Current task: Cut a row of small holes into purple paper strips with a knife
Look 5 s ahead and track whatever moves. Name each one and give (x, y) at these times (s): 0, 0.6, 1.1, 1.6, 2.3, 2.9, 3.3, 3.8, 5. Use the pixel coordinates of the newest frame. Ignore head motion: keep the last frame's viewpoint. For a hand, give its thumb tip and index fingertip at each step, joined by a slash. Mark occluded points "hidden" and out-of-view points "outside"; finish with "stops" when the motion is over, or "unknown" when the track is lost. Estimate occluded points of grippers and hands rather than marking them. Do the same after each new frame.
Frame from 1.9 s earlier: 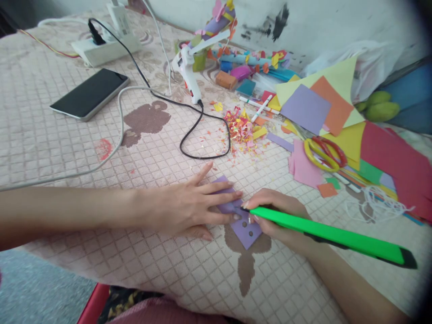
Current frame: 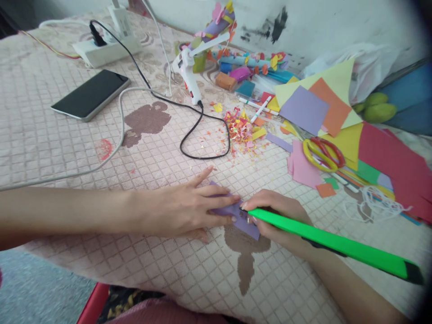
left hand: (207, 236)/(236, 223) (207, 236)/(237, 227) (205, 239)/(238, 226) (208, 240)/(239, 226) (209, 244)/(238, 228) (206, 236)/(240, 227) (207, 237)/(241, 226) (209, 247)/(241, 225) (208, 240)/(241, 224)

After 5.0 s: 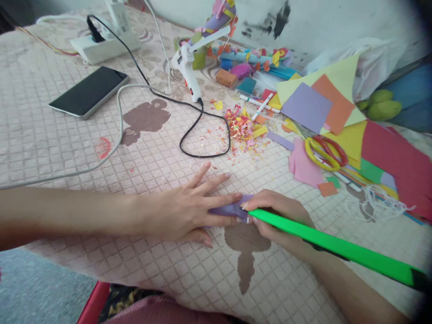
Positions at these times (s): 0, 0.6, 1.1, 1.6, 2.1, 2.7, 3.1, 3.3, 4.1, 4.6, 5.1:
green utility knife: (328, 241) (325, 234) (325, 234) (324, 234) stops
left hand: (208, 239)/(241, 223) (206, 237)/(238, 225) (206, 235)/(239, 225) (210, 239)/(238, 226) (208, 228)/(238, 224) (210, 235)/(241, 226) (208, 230)/(241, 225) (210, 235)/(239, 225) (207, 226)/(237, 222) (210, 236)/(239, 219) (208, 224)/(236, 219)

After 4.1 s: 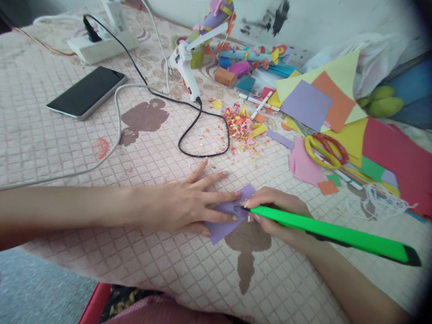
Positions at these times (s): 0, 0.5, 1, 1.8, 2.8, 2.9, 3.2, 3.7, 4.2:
green utility knife: (325, 229) (326, 230) (325, 230) (326, 225) (324, 224) (324, 224) (322, 221) (322, 223) (326, 226)
left hand: (206, 226)/(237, 222) (210, 236)/(239, 219) (207, 224)/(236, 219) (210, 228)/(237, 218) stops

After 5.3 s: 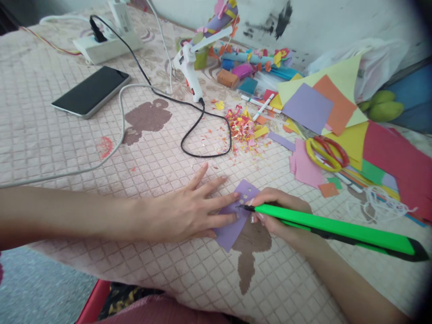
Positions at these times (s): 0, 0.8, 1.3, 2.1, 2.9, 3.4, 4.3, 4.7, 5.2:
green utility knife: (329, 228) (323, 201) (324, 197) (321, 193) (321, 191) (320, 190) (321, 187) (317, 187) (314, 188)
left hand: (212, 231)/(236, 218) (233, 216)/(237, 204) (235, 201)/(235, 204) (238, 198)/(235, 201) (239, 243)/(253, 194) (238, 209)/(247, 182) (234, 217)/(234, 219) (239, 286)/(214, 277) unknown
right hand: (254, 209)/(250, 208) (271, 193)/(273, 186) (280, 186)/(281, 178) (281, 185)/(282, 175) (281, 183)/(285, 173) (283, 181)/(286, 173) (282, 182)/(282, 175) (282, 184)/(279, 178) (279, 182)/(277, 177)

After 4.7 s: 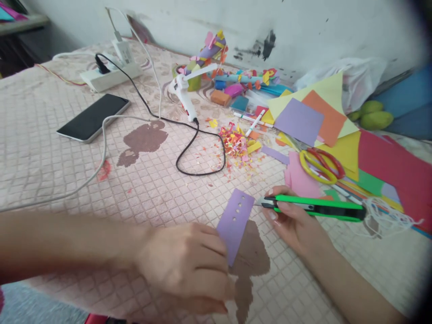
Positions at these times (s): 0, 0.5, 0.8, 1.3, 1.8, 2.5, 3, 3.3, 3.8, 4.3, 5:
purple paper strip with holes: (233, 225) (233, 225) (233, 225) (233, 226) (232, 225) (234, 219) (231, 220) (233, 219) (230, 220) (226, 219) (224, 220)
green utility knife: (311, 206) (307, 207) (307, 206) (325, 229) (331, 231) (341, 236) (340, 256) (334, 247) (326, 254) (324, 266) (319, 287)
right hand: (276, 202)/(273, 195) (273, 200)/(271, 194) (274, 200)/(273, 194) (265, 211)/(265, 204) (267, 211)/(268, 205) (275, 206)/(275, 199) (266, 214)/(260, 213) (262, 213)/(257, 211) (259, 222)/(255, 222) (252, 244)/(248, 246) (242, 254)/(238, 260)

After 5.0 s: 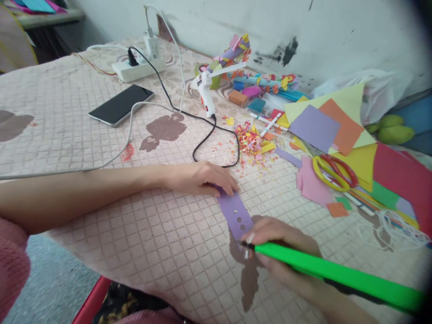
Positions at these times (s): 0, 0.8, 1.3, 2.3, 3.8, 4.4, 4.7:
purple paper strip with holes: (234, 212) (237, 216) (223, 222) stops
green utility knife: (332, 272) (321, 238) (314, 243) (310, 259) (310, 263) (302, 268) (308, 268)
left hand: (224, 195)/(234, 204) (227, 198)/(240, 193) (224, 229)/(246, 200) (221, 236)/(244, 204) (218, 233)/(251, 219) (217, 230)/(247, 218) (218, 230)/(248, 216)
right hand: (254, 240)/(250, 243) (262, 224)/(258, 219) (250, 219)/(244, 218) (242, 223)/(236, 219) (241, 225)/(236, 222) stops

